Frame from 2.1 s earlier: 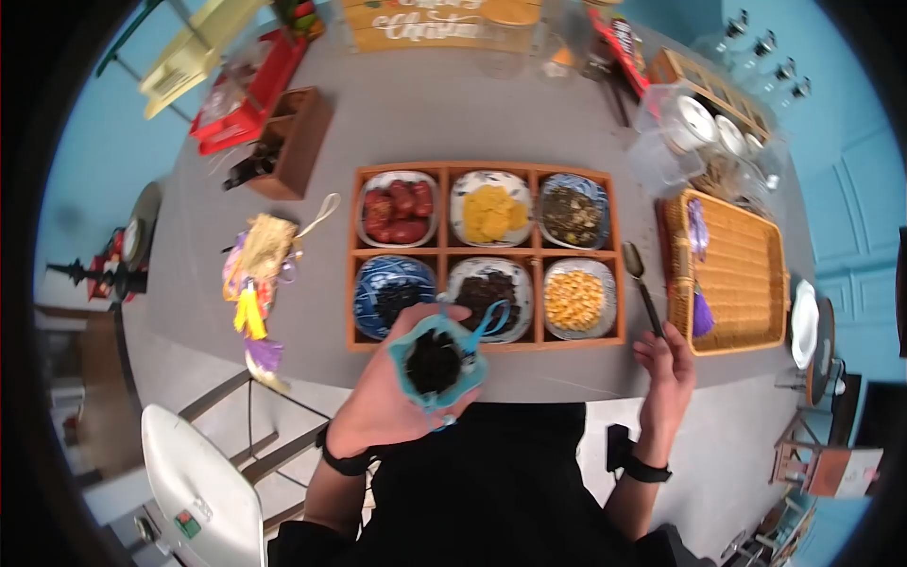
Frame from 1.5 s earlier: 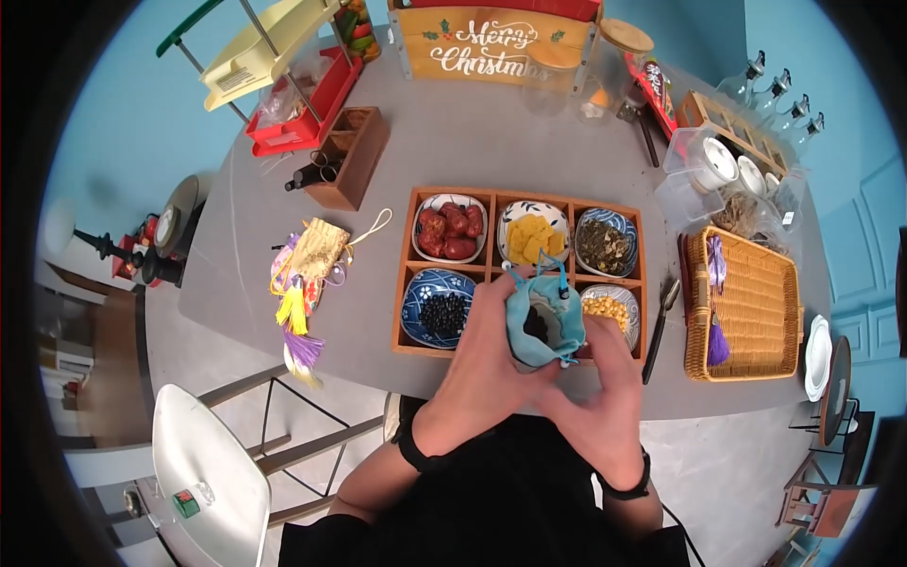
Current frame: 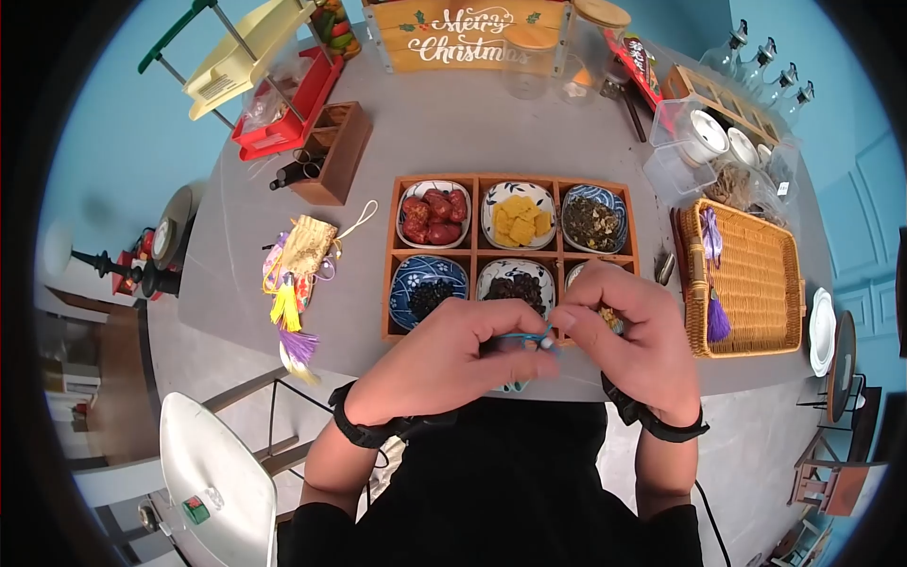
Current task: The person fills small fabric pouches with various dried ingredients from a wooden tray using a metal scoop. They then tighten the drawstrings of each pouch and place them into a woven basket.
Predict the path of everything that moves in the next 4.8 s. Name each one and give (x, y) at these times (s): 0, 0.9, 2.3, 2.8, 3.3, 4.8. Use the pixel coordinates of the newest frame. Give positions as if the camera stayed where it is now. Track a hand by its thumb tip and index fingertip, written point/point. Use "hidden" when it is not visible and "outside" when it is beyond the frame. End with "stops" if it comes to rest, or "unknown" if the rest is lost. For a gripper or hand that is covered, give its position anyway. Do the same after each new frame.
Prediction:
teal drawstring pouch: (516, 354) (558, 352) (753, 330) (744, 287) (731, 246) (731, 246)
gold drawstring pouch: (306, 247) (306, 247) (306, 247) (306, 247) (306, 247) (418, 396)
left hand: (532, 359)/(543, 343) (548, 290)/(548, 280) unknown
right hand: (561, 325)/(561, 312) (532, 348)/(545, 318) (760, 326)/(765, 334) unknown

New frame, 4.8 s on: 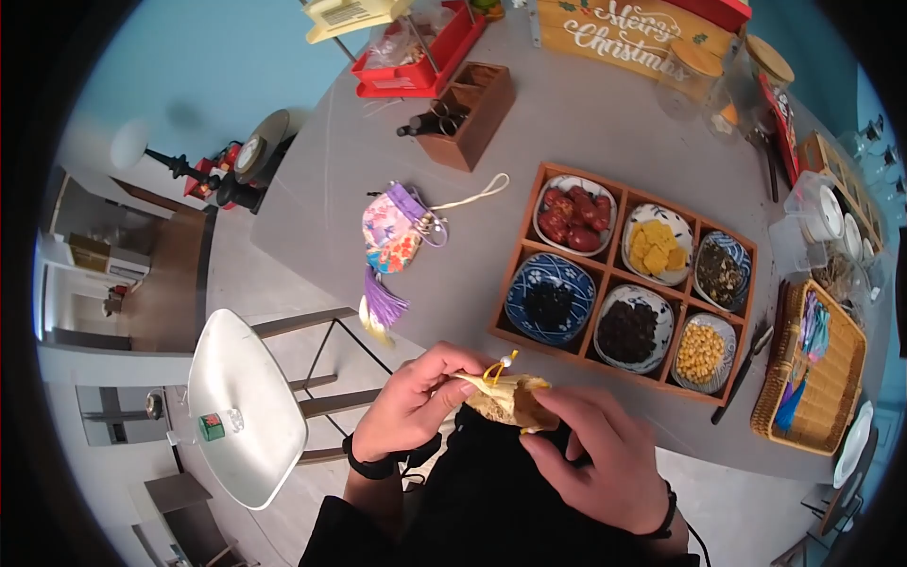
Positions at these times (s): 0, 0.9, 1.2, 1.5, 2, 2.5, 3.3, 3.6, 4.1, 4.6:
gold drawstring pouch: (510, 401) (544, 424) (558, 422) (555, 420) (620, 438) (666, 428) (639, 405) (639, 379) (636, 399) (666, 423)
metal scoop with black handle: (743, 370) (743, 370) (743, 370) (743, 370) (760, 395) (760, 370) (748, 383) (772, 407) (784, 388) (747, 387)
left hand: (468, 382)/(473, 369) (552, 449)/(574, 387) (558, 446)/(589, 385) (566, 441)/(596, 381) (622, 455)/(664, 398) (660, 433)/(683, 392) (654, 422)/(680, 365) (654, 403)/(669, 342) (654, 414)/(677, 356) (658, 426)/(684, 385)
right hand: (536, 438)/(546, 403) (578, 465)/(574, 444) (638, 474)/(641, 451) (729, 403)/(743, 403) (760, 430)/(763, 429) (766, 412)/(773, 395) (780, 402)/(773, 391) (811, 434)/(803, 421) (804, 439)/(802, 421) (767, 408)/(764, 393)

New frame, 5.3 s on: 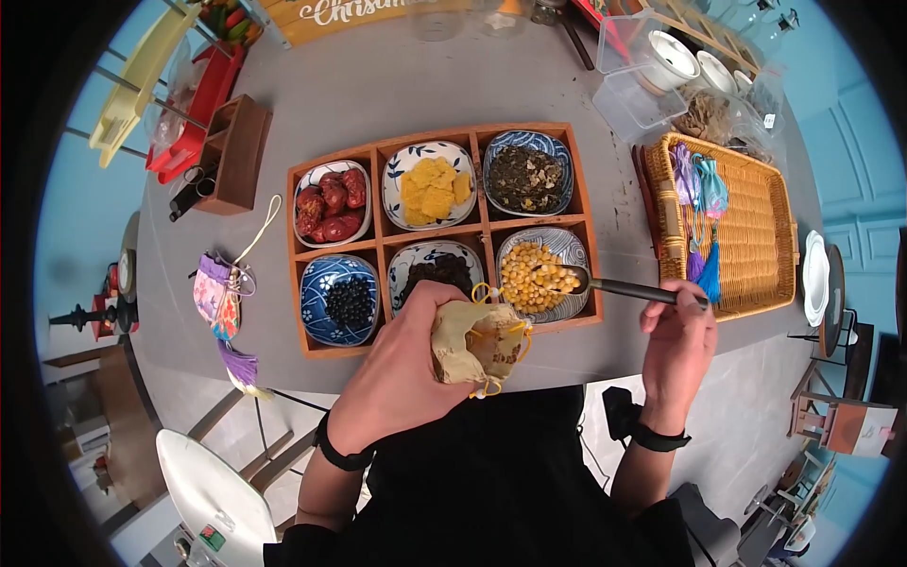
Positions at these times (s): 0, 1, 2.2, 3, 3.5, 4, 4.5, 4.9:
gold drawstring pouch: (478, 344) (522, 376) (486, 340) (528, 370) (540, 362) (490, 346) (487, 335) (477, 378)
metal scoop with black handle: (624, 288) (595, 263) (656, 297) (616, 267) (596, 289) (646, 290) (660, 303) (624, 274)
left hand: (476, 374)/(458, 301) (507, 396)/(518, 336) (480, 372)/(473, 301) (516, 392)/(524, 331) (518, 378)/(523, 323) (486, 376)/(472, 309) (485, 365)/(470, 301) (498, 416)/(491, 343)
right hand: (687, 292)/(667, 283) (653, 291)/(637, 272) (741, 303)/(717, 293) (658, 307)/(649, 283) (649, 282)/(628, 279) (726, 296)/(704, 284) (741, 351)/(717, 318) (682, 303)/(668, 280)

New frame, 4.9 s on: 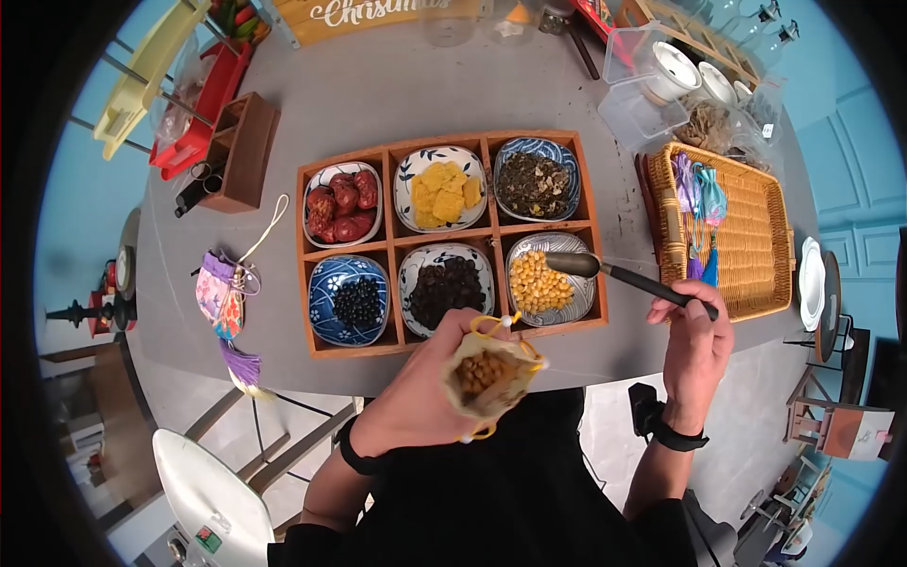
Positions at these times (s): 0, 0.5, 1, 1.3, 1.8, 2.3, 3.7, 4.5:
gold drawstring pouch: (489, 377) (537, 371) (541, 369) (503, 362) (506, 343) (460, 331) (473, 333) (472, 363)
metal scoop with black handle: (629, 278) (618, 270) (599, 294) (615, 285) (635, 349) (638, 277) (627, 282) (627, 282)
left hand: (509, 415)/(503, 343) (526, 390)/(525, 335) (530, 386)/(527, 335) (503, 393)/(494, 325) (512, 372)/(486, 308) (492, 363)/(453, 292) (406, 314)/(425, 296) (491, 354)/(503, 343)
right hand: (685, 305)/(672, 284) (664, 304)/(648, 285) (655, 290)/(630, 287) (682, 283)/(656, 279) (734, 402)/(704, 373) (670, 320)/(663, 302) (537, 348)/(533, 338) (534, 333)/(510, 289)

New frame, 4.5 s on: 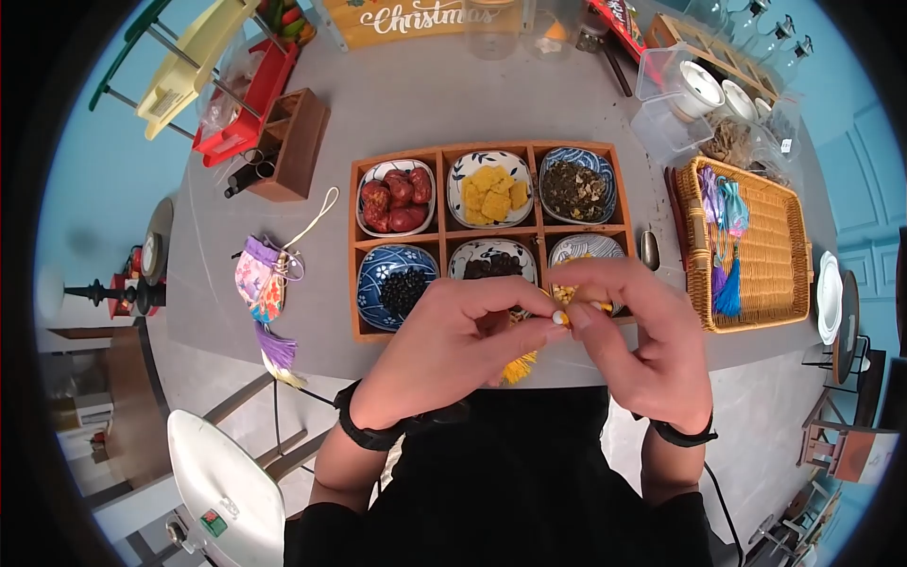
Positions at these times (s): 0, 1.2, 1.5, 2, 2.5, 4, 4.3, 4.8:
gold drawstring pouch: (524, 337) (696, 378) (782, 335) (762, 223) (754, 213) stops
pink and purple drawstring pouch: (259, 269) (259, 269) (259, 269) (259, 269) (259, 269) (407, 359) (430, 393) (457, 380)
left hand: (542, 329)/(553, 320) (463, 322)/(476, 263) (353, 311)/(367, 267) (350, 328)/(360, 295) (312, 339)/(319, 342) (321, 398)/(321, 395) (394, 446)/(368, 376) (431, 437)/(451, 371)
right hand: (583, 308)/(567, 265) (680, 389)/(703, 357) (777, 332)/(789, 326) (756, 211)/(765, 219) (774, 257)/(768, 253) (393, 428)/(394, 387) (438, 426)/(424, 413) (471, 424)/(460, 404)

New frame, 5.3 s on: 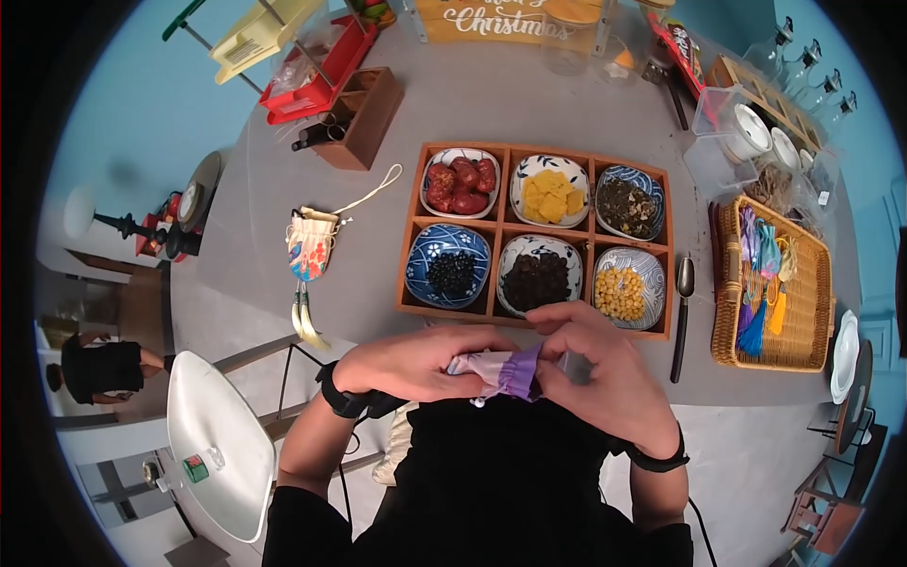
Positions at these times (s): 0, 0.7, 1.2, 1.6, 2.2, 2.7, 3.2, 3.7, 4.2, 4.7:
pink and purple drawstring pouch: (499, 373) (505, 349) (514, 360) (514, 370) (481, 367) (455, 342) (496, 360) (496, 383) (447, 369) (429, 361)
metal scoop with black handle: (682, 315) (682, 315) (682, 315) (682, 315) (682, 315) (682, 315) (685, 316) (716, 256) (700, 251) (685, 260)
left hand: (486, 390)/(513, 356) (508, 393)/(511, 299) (506, 382)/(512, 316) (502, 400)/(514, 327) (480, 401)/(494, 328) (490, 380)/(499, 293) (526, 389)/(547, 302) (491, 390)/(510, 329) (450, 371)/(444, 316) (425, 359)/(421, 315)
right hand: (543, 369)/(549, 356) (537, 351)/(538, 352) (545, 370)/(544, 354) (544, 380)/(525, 363) (573, 375)/(553, 345) (679, 353)/(699, 338) (686, 352)/(697, 351) (720, 307)/(714, 291) (702, 299)/(697, 288) (690, 312)/(683, 300)

